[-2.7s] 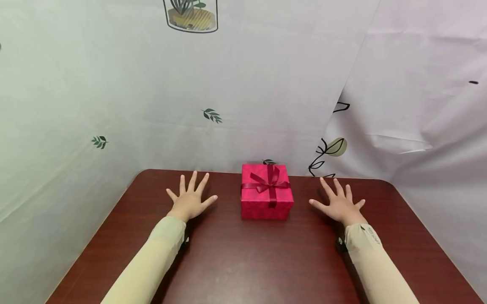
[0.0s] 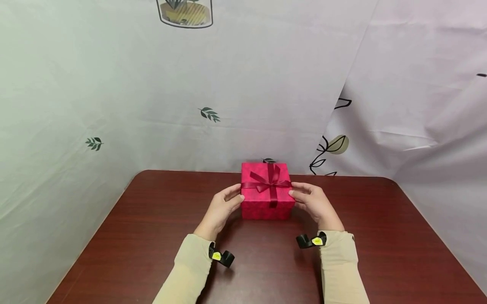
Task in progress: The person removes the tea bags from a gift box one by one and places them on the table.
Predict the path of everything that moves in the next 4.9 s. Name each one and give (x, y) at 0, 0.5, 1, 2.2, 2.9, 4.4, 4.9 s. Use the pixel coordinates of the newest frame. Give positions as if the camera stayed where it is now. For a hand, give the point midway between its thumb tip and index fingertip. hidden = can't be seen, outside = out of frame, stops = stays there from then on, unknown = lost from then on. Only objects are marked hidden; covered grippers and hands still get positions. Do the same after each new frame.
red gift box lid with ribbon bow: (267, 184) (268, 182) (268, 177) (288, 176) (309, 179) (322, 198) (322, 196)
left hand: (239, 192) (239, 191) (239, 188) (260, 193) (284, 195) (308, 210) (308, 209)
right hand: (288, 188) (289, 186) (292, 183) (314, 180) (338, 182) (345, 202) (347, 202)

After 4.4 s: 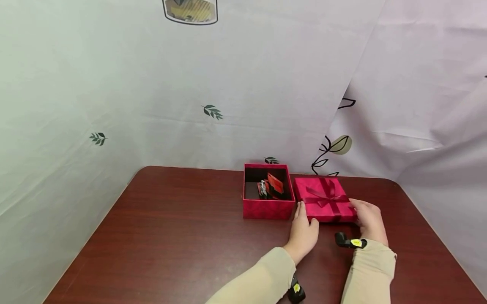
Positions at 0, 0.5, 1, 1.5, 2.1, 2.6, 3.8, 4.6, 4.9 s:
left hand: (310, 210) (309, 208) (311, 207) (314, 218) (278, 194) (264, 185) (269, 185) (269, 183) (266, 179)
right hand: (347, 202) (349, 203) (351, 199) (338, 185) (298, 177) (284, 189) stops

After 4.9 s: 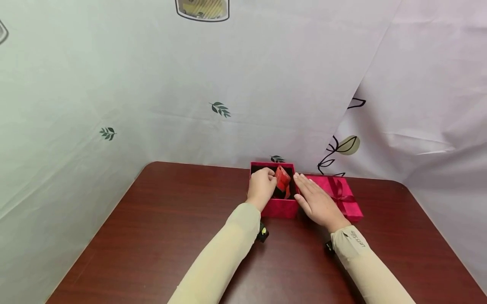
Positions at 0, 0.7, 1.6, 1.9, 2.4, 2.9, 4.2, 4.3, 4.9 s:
red and black tea bag: (282, 181) (268, 174) (231, 178) (235, 186) (237, 193) stops
left hand: (273, 177) (253, 171) (215, 179) (218, 186) (220, 193) (221, 195) (245, 180) (250, 179) (270, 179)

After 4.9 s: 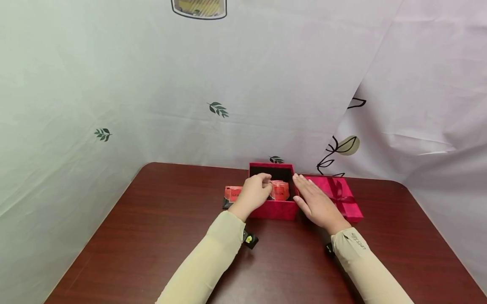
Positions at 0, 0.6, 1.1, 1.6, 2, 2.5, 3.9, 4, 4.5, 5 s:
red and black tea bag: (279, 190) (279, 190) (281, 190) (281, 189) (282, 189) (282, 188) (271, 175) (267, 173) (252, 174) (236, 178)
left hand: (269, 181) (271, 187) (269, 189) (268, 191) (270, 191) (272, 190) (256, 172) (253, 172) (235, 173) (217, 178)

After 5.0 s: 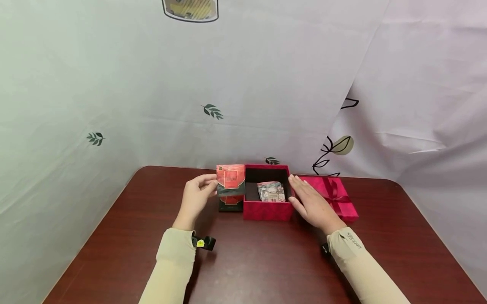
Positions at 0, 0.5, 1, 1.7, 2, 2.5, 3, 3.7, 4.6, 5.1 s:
red and black tea bag: (231, 180) (214, 182) (206, 191) (203, 199) stops
left hand: (212, 180) (196, 182) (188, 189) (185, 198) (186, 198) (185, 197) (186, 196) (206, 187) (253, 187) (261, 184)

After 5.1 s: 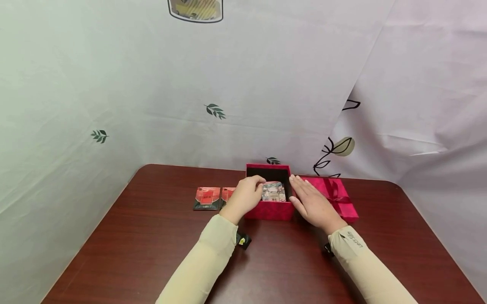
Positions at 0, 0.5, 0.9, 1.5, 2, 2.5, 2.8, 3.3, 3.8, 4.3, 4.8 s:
beige patterned tea bag: (273, 192) (273, 192) (273, 192) (277, 191) (277, 192) (277, 191) (279, 191) (278, 190) (277, 185) (265, 182) (244, 183)
left hand: (262, 183) (265, 182) (268, 191) (269, 194) (268, 189) (268, 189) (270, 185) (271, 181) (266, 175) (252, 169) (226, 172)

